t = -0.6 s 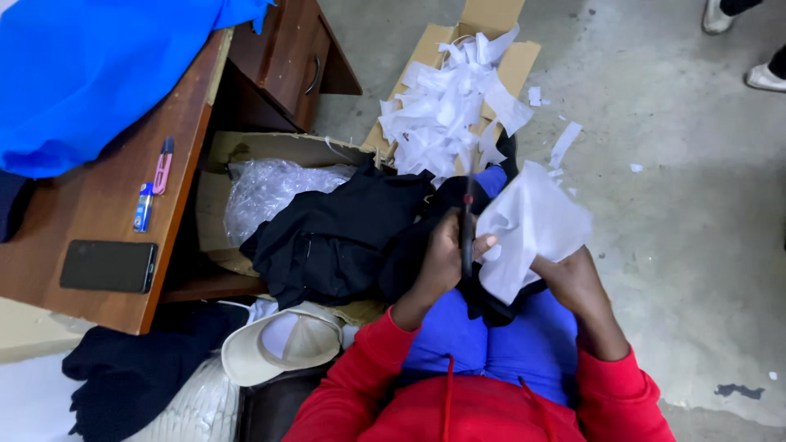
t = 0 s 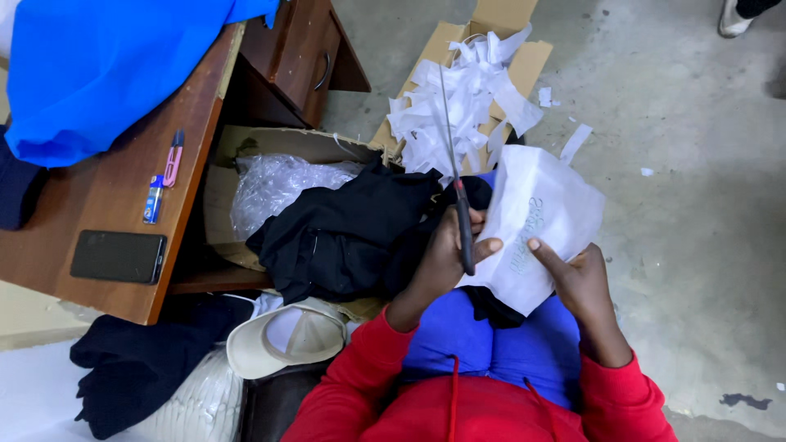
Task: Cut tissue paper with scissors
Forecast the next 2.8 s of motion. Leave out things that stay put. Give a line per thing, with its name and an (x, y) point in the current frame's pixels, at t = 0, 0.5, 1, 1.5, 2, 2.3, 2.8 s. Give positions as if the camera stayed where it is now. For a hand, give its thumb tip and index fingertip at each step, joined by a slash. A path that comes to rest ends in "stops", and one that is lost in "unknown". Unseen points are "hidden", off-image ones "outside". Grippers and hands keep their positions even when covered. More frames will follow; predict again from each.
black-handled scissors: (459, 188) (519, 222) (501, 212) (465, 197) (450, 315) (484, 303) (494, 297)
white tissue paper sheet: (536, 223) (548, 230) (565, 254) (564, 247) (593, 236) (590, 243) (580, 241)
left hand: (498, 238)/(474, 211) (514, 258)/(502, 234) (519, 266)/(512, 250) (490, 244)/(480, 247) (413, 353)/(399, 355) (460, 348)/(447, 343) (477, 341)/(463, 338)
right hand: (518, 232)/(534, 241) (549, 260)/(536, 264) (543, 268)/(534, 267) (561, 247)/(553, 246) (599, 237)/(586, 228) (587, 239)/(580, 239) (570, 244)/(560, 234)

